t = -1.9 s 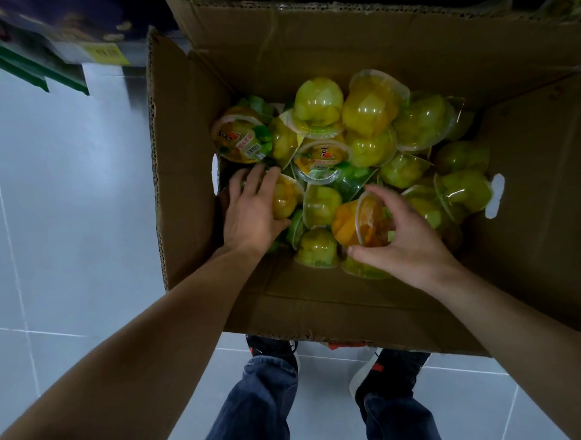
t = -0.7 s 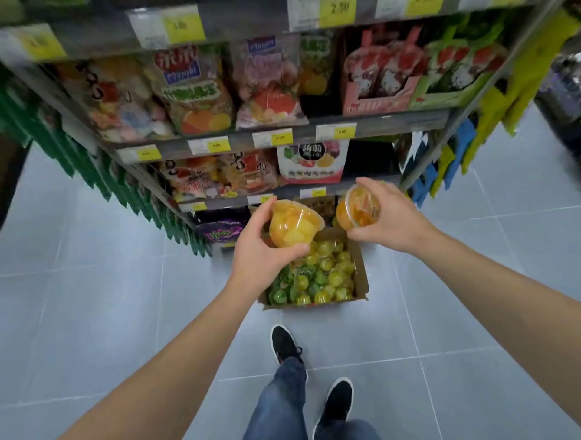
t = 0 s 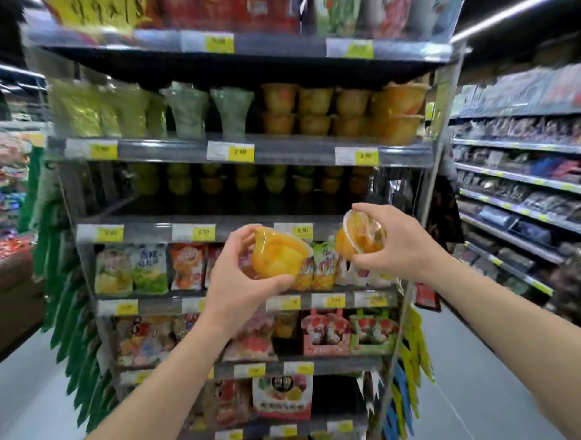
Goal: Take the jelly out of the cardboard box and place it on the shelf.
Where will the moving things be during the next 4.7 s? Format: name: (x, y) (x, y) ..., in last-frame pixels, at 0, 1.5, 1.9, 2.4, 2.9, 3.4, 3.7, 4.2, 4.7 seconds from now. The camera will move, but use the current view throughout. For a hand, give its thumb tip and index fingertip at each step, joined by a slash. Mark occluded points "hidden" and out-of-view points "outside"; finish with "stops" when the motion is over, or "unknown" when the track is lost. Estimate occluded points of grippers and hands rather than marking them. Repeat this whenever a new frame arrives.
orange fruit jelly cup: (360, 235) (341, 124) (340, 124) (360, 124) (360, 124) hidden hidden hidden hidden
yellow peach jelly cup: (279, 254) (336, 92) (342, 95) (363, 96) (364, 94) hidden hidden hidden hidden
left hand: (294, 283)/(265, 230) (344, 109)/(320, 77) (336, 103)/(321, 72) (359, 106)/(345, 74) (333, 138)/(321, 109) (270, 333)/(264, 311) (252, 435)/(246, 412) outside outside
right hand: (353, 259)/(352, 205) (342, 121)/(354, 89) (349, 115)/(363, 76) (368, 117)/(386, 81) (350, 176)/(365, 142) (297, 350)/(301, 317) outside/(297, 407) outside outside

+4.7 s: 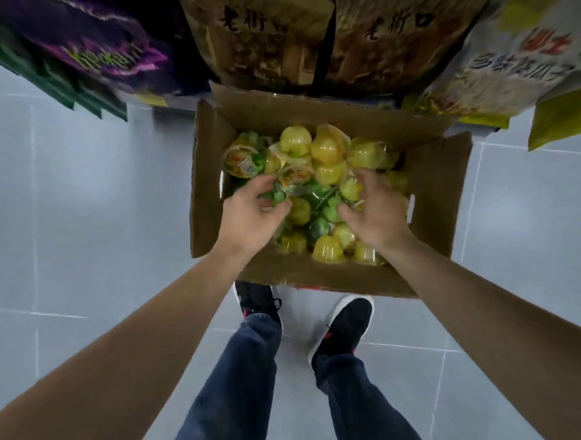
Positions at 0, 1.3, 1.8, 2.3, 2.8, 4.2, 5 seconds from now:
yellow fruit jelly cup: (330, 145) (311, 205) (302, 179) (294, 183) hidden hidden hidden
pale yellow fruit jelly cup: (365, 154) (365, 154) (361, 154) (376, 188) hidden hidden hidden
left hand: (290, 199)/(277, 173) (324, 225)/(310, 187) (320, 198)/(296, 164) (310, 202)/(290, 167) unknown
right hand: (336, 204)/(353, 169) (333, 205)/(327, 195) (347, 171)/(375, 145) (364, 209)/(389, 168) unknown

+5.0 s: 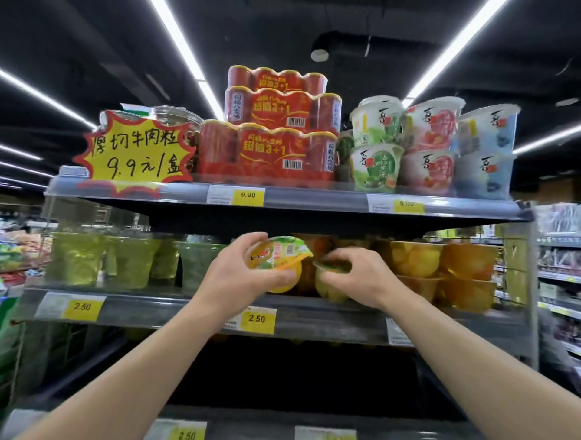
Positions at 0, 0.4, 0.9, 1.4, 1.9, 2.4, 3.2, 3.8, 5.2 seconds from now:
yellow fruit jelly cup: (278, 262) (325, 242) (343, 252) (352, 253) (360, 253) stops
pale yellow fruit jelly cup: (333, 280) (338, 284) (340, 286) (355, 288) stops
left hand: (296, 277)/(271, 234) (346, 244)/(309, 221) (359, 242)/(324, 222) (336, 270)/(325, 228) (350, 272)/(326, 229) outside/(277, 411) outside unknown
right hand: (319, 273)/(319, 259) (345, 277)/(350, 242) (354, 276)/(365, 233) (358, 272)/(372, 229) (373, 301)/(392, 254) outside/(339, 425) unknown

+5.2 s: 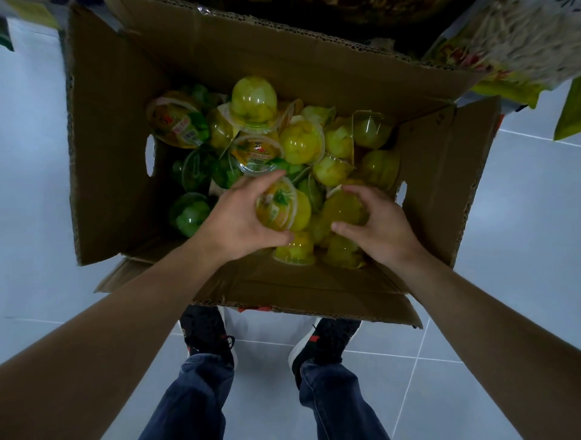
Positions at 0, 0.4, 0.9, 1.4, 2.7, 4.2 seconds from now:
yellow pineapple jelly cup: (283, 206) (261, 212) (188, 240) hidden hidden hidden
pale yellow-green jelly cup: (346, 208) (341, 208) (408, 258) hidden hidden hidden
left hand: (293, 238)/(286, 167) (275, 239)/(259, 177) (207, 358)/(171, 119) unknown
right hand: (330, 226)/(341, 184) (334, 230)/(337, 191) (379, 313)/(442, 199) unknown

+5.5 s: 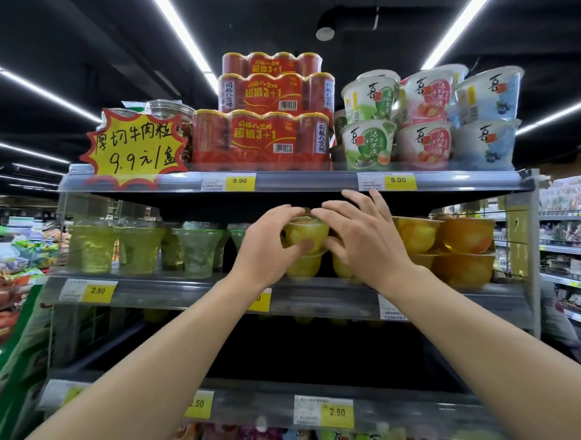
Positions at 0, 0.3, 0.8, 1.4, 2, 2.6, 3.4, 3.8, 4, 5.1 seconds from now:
left hand: (310, 241)/(304, 210) (286, 263)/(285, 249) (285, 251)/(290, 247) (278, 252)/(278, 239) (266, 357)/(266, 331) outside outside outside outside outside
right hand: (326, 242)/(318, 210) (318, 235)/(314, 216) (319, 215)/(310, 214) (311, 226)/(309, 204) (309, 364)/(317, 322) outside outside outside outside outside

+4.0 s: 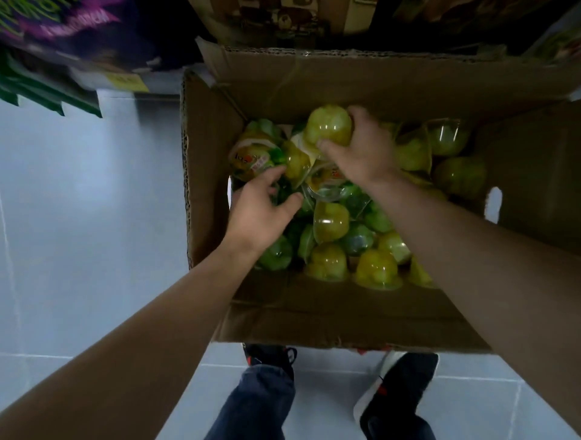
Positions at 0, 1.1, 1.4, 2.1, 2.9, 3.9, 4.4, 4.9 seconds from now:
yellow jelly cup with printed lid: (328, 128) (328, 185) (322, 185) hidden hidden hidden hidden hidden
left hand: (300, 193)/(283, 161) (346, 217)/(311, 155) (343, 214)/(301, 155) unknown
right hand: (316, 141)/(342, 115) (376, 193)/(396, 138) (375, 187)/(369, 136) unknown

